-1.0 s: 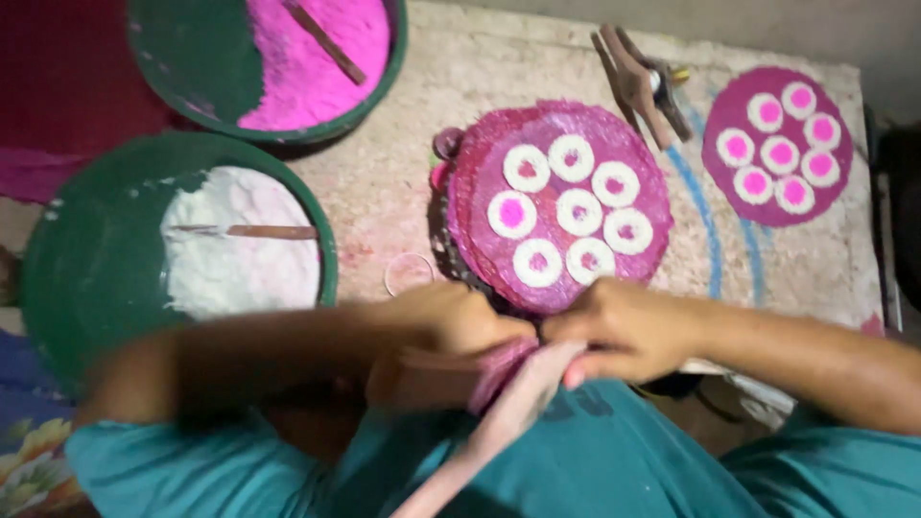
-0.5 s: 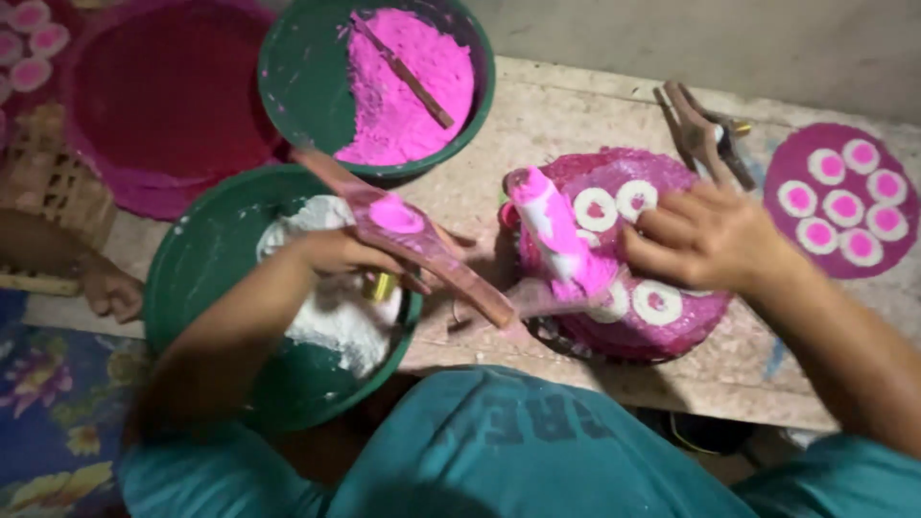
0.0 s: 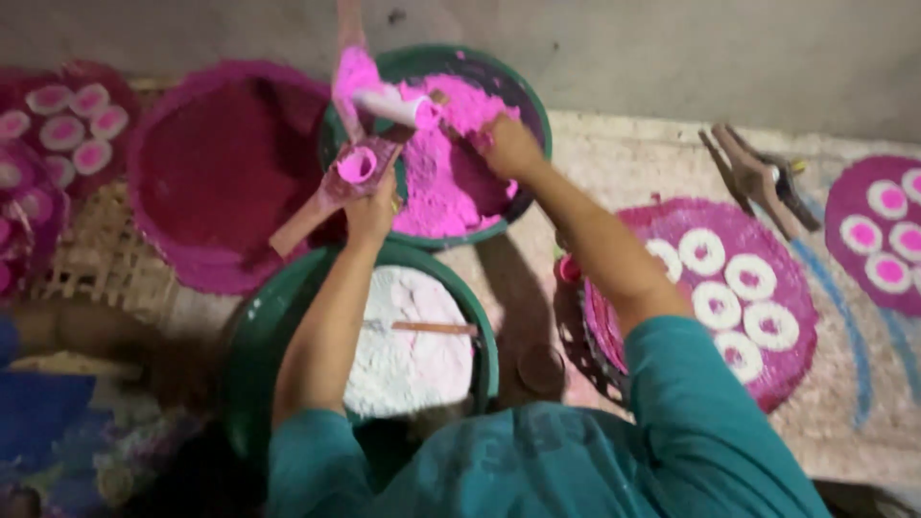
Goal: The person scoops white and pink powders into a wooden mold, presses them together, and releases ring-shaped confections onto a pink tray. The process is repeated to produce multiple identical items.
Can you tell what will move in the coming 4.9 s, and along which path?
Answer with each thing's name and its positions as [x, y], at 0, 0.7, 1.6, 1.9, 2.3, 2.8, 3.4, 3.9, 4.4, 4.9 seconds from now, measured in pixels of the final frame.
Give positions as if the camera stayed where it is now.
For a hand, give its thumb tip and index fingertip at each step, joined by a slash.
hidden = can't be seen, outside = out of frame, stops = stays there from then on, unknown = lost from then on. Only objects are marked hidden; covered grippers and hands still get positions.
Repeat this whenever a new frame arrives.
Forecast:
wooden press mold with brass nozzle: [355, 173] [339, 168] [311, 153] [429, 210] [492, 238] [469, 202] [478, 244] [485, 244] [487, 229] [517, 217]
wooden press handle with white plunger: [354, 83] [325, 86] [293, 77] [472, 137] [555, 194] [491, 136] [524, 163] [539, 189] [531, 166] [536, 127]
wooden-handled pink dough spatula: [468, 132] [487, 104] [484, 175] [582, 233] [631, 259] [545, 299] [630, 275] [733, 300] [698, 292] [609, 272]
left hand: [389, 167]/[392, 170] [367, 162]/[370, 168] [336, 145]/[323, 140] [468, 211]/[453, 180] [511, 248]/[509, 224] [488, 201]/[469, 164] [506, 243]/[478, 181] [518, 261]/[515, 237] [526, 233]/[522, 201] [529, 217]/[524, 179]
right hand: [472, 139]/[480, 138] [506, 121]/[503, 101] [495, 183]/[488, 187] [589, 238]/[570, 237] [584, 271]/[563, 248] [553, 312]/[545, 274] [625, 276]/[613, 257] [678, 299]/[652, 273] [688, 298]/[675, 269] [608, 287]/[601, 252]

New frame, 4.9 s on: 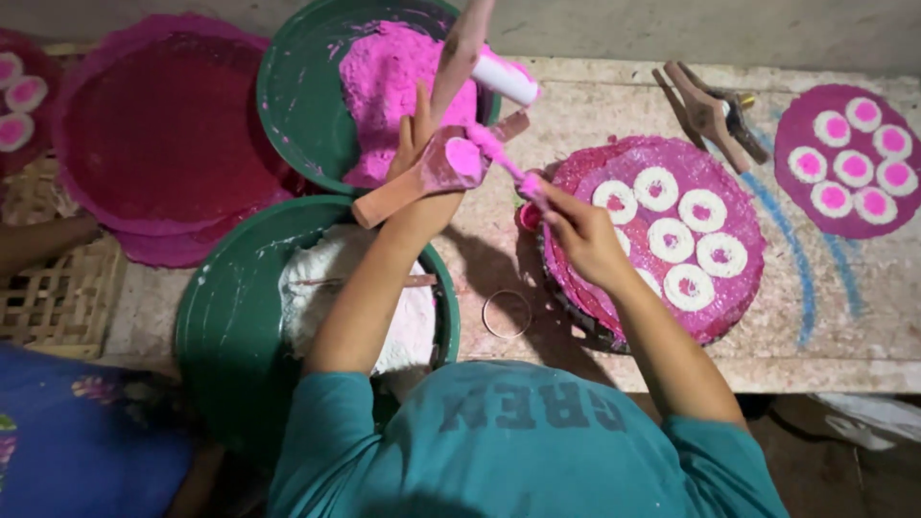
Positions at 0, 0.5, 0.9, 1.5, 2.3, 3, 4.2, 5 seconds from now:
wooden press mold with brass nozzle: [453, 160] [332, 101] [491, 226] [603, 300] [668, 275] [694, 253] [620, 196] [671, 182]
wooden press handle with white plunger: [460, 60] outside [634, 140] [661, 305] [722, 273] [754, 247] [655, 187] [706, 172]
wooden-handled pink dough spatula: [544, 201] [479, 144] [433, 150] stops
left hand: [466, 158]/[456, 118] [372, 121]/[373, 119] [518, 267]/[526, 229] [616, 345]/[632, 309] [620, 193]/[643, 191] [649, 163]/[678, 160] [564, 106]/[592, 113] [605, 94]/[635, 103]
right hand: [547, 220]/[538, 184] [480, 132]/[451, 108] [665, 121]/[680, 28] [667, 339]/[691, 269] [761, 307]/[740, 356] [797, 280]/[746, 308] [681, 209]/[676, 242] [739, 187]/[722, 212]

